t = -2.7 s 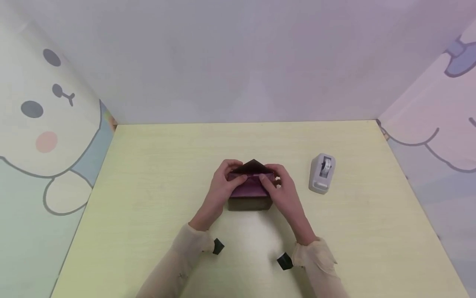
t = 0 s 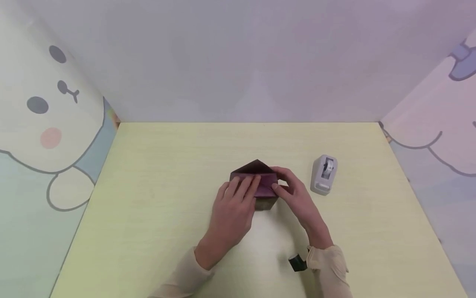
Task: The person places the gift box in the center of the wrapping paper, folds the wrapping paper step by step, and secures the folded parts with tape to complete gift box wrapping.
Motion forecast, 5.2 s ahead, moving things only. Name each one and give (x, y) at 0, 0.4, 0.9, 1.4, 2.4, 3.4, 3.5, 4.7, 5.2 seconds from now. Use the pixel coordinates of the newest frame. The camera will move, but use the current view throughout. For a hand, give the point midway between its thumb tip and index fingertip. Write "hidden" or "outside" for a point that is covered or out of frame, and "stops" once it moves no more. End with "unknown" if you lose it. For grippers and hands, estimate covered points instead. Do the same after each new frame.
left hand: (257, 190) (257, 193) (258, 193) (258, 193) (247, 190) (252, 193) (251, 193) unknown
right hand: (271, 178) (268, 179) (263, 172) (256, 165) (255, 183) (257, 198) (257, 199) (258, 201) (265, 201)

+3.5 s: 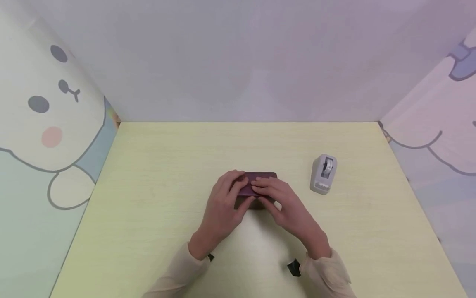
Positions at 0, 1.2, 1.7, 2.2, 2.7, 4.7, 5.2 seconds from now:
right hand: (257, 198) (257, 200) (264, 200) (299, 195) (319, 189) (331, 185) (329, 188)

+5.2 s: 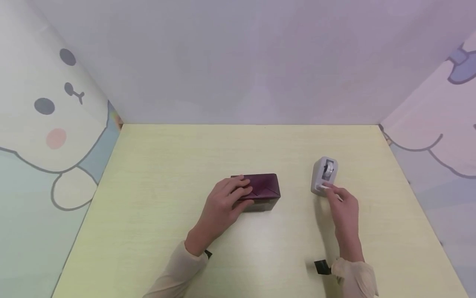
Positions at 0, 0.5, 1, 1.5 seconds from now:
right hand: (330, 190) (330, 196) (329, 201) unknown

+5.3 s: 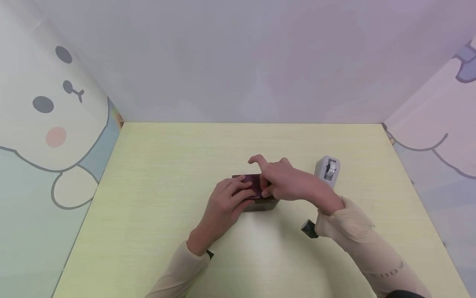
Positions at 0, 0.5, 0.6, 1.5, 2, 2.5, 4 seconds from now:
right hand: (257, 180) (265, 182) (264, 181) (266, 188) stops

